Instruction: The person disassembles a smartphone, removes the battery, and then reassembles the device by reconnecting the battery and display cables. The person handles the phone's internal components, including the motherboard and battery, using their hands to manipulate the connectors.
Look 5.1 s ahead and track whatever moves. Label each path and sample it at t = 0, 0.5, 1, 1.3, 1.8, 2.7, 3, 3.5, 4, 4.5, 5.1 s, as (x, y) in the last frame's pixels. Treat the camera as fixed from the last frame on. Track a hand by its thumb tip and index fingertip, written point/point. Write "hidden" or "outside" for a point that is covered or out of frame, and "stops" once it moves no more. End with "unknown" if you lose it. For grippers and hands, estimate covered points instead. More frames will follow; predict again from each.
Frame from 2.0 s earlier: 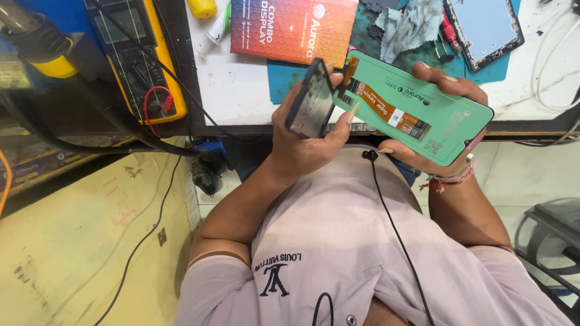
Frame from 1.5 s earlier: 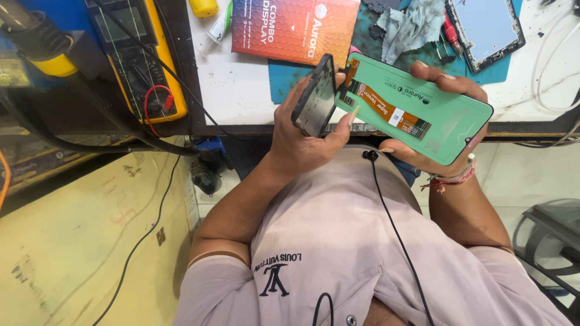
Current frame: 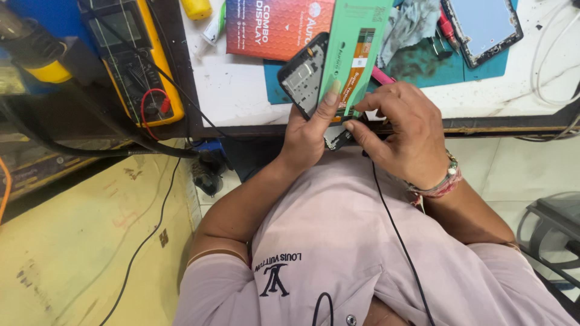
opened smartphone body: (310, 86) (309, 88) (294, 85) (319, 99) (342, 112) (320, 106) (326, 110) (332, 110) (329, 110) (328, 106) (299, 94)
green-backed replacement display with flex cable: (355, 54) (355, 56) (329, 54) (371, 76) (406, 94) (388, 109) (378, 108) (362, 111) (366, 111) (393, 102) (375, 110)
left hand: (333, 94)/(346, 82) (334, 94)/(344, 76) (313, 82)/(338, 65) (325, 100)/(359, 92) (340, 114)/(381, 108) (308, 148)/(325, 75) (315, 152)/(332, 78) (327, 152)/(337, 78) (322, 152)/(331, 71) (316, 149)/(335, 70) (269, 131)/(310, 56)
right hand: (349, 125)/(364, 108) (353, 125)/(364, 124) (349, 132)/(341, 122) (412, 108)/(397, 46) (425, 123)/(422, 20) (366, 160)/(418, 56) (360, 158)/(404, 57) (351, 158)/(381, 64) (355, 157)/(385, 74) (372, 147)/(411, 65) (367, 150)/(380, 80)

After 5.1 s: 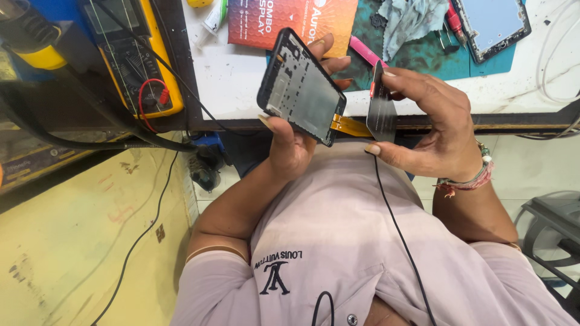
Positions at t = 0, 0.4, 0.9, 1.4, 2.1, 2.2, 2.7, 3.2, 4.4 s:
opened smartphone body: (302, 89) (307, 92) (316, 96) (326, 101) (339, 107) (339, 107) (340, 100) (319, 96) (311, 94)
green-backed replacement display with flex cable: (381, 107) (382, 104) (400, 99) (402, 97) (372, 101) (371, 102) (360, 98) (324, 90) (314, 90)
left hand: (270, 128)/(313, 49) (283, 137)/(321, 61) (316, 138)/(318, 55) (333, 155)/(322, 55) (344, 164)/(344, 67) (349, 161)/(346, 68) (350, 154)/(342, 67) (307, 111)/(325, 49) (295, 76)/(319, 42)
right hand: (371, 148)/(386, 75) (369, 150)/(392, 71) (383, 147)/(423, 58) (382, 147)/(429, 59) (362, 154)/(384, 66) (362, 154)/(383, 69) (356, 151)/(376, 72) (347, 132)/(340, 103) (360, 120)/(346, 119)

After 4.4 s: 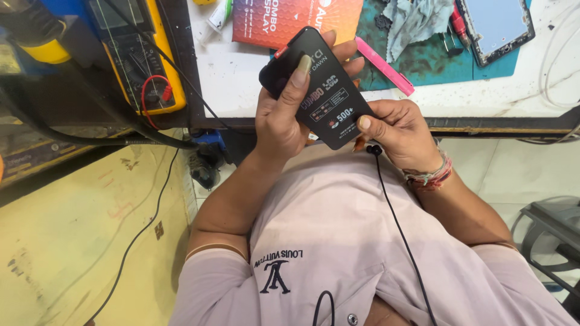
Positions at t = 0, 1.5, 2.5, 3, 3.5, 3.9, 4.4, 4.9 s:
opened smartphone body: (315, 92) (310, 92) (298, 81) (305, 86) (308, 89) (302, 89) stops
left hand: (302, 73)/(326, 41) (283, 70)/(301, 49) (312, 70)/(314, 30) (289, 58)/(328, 40) (287, 58)/(332, 45) (273, 58)/(322, 41) (269, 60)/(318, 44) (270, 59)/(313, 43)
right hand: (364, 119)/(349, 118) (351, 135)/(348, 132) (344, 130)/(347, 103) (343, 136)/(358, 109) (342, 138)/(351, 121) (344, 133)/(345, 119) (343, 133)/(338, 120) (348, 127)/(349, 112)

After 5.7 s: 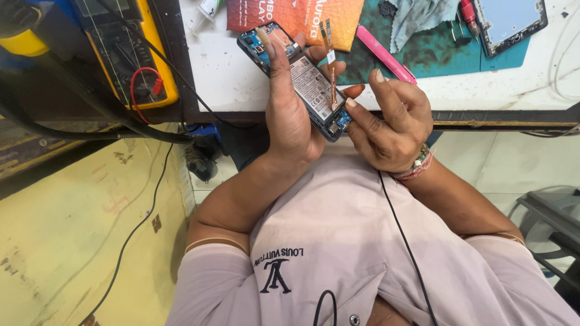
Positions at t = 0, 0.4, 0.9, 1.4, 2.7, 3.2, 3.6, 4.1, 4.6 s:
opened smartphone body: (298, 82) (298, 83) (297, 78) (310, 83) (349, 100) (351, 98) (353, 100) (351, 99) (352, 105)
left hand: (266, 52)/(305, 33) (269, 58)/(305, 32) (262, 54)/(311, 24) (274, 56)/(336, 35) (371, 118)/(379, 93) (375, 117)/(380, 93) (370, 114)/(379, 90) (371, 116)/(371, 108) (369, 116)/(376, 112)
right hand: (350, 120)/(349, 101) (349, 122)/(347, 106) (346, 128)/(358, 108) (346, 155)/(352, 131) (365, 87)/(368, 57) (366, 84)/(373, 52) (370, 84)/(376, 52) (364, 87)/(369, 62) (380, 85)/(373, 64)

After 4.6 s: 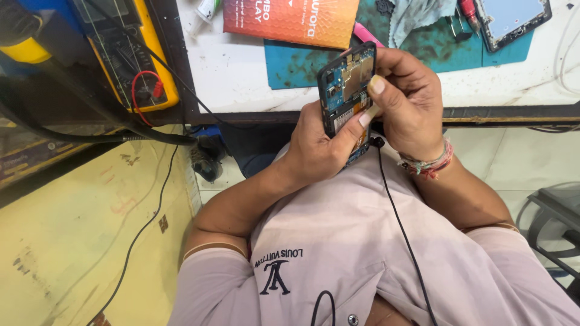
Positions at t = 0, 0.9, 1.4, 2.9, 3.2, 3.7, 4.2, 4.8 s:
opened smartphone body: (347, 104) (346, 102) (344, 107) (346, 100) (343, 113) (345, 113) (345, 113) (332, 95)
left hand: (364, 115)/(371, 110) (361, 122)/(363, 106) (361, 118)/(368, 113) (359, 121)/(360, 97) (360, 124)/(370, 116) (361, 126)/(371, 121) (362, 131)/(367, 122) (367, 112)/(354, 65)
right hand: (374, 84)/(367, 62) (352, 94)/(365, 68) (363, 89)/(359, 62) (355, 90)/(360, 56) (368, 89)/(364, 67) (367, 92)/(365, 65) (362, 98)/(368, 76) (368, 135)/(392, 76)

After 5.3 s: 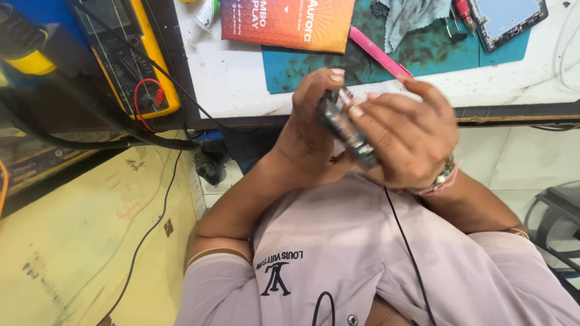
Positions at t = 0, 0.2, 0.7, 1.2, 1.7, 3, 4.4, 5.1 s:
opened smartphone body: (347, 129) (362, 121) (364, 129) (367, 132) (364, 138) (364, 133) (362, 126) (362, 128)
left hand: (357, 144)/(333, 77) (339, 127)/(354, 111) (345, 150)/(347, 143) (339, 137)/(352, 131) (345, 139)/(352, 142) (341, 139)/(357, 133) (341, 135)/(358, 132) (338, 133)/(351, 134)
right hand: (352, 134)/(354, 110) (373, 126)/(370, 114) (379, 136)/(373, 130) (377, 138)/(376, 133) (375, 151)/(378, 147) (367, 160)/(375, 142) (368, 148)/(376, 137) (371, 145)/(380, 133)

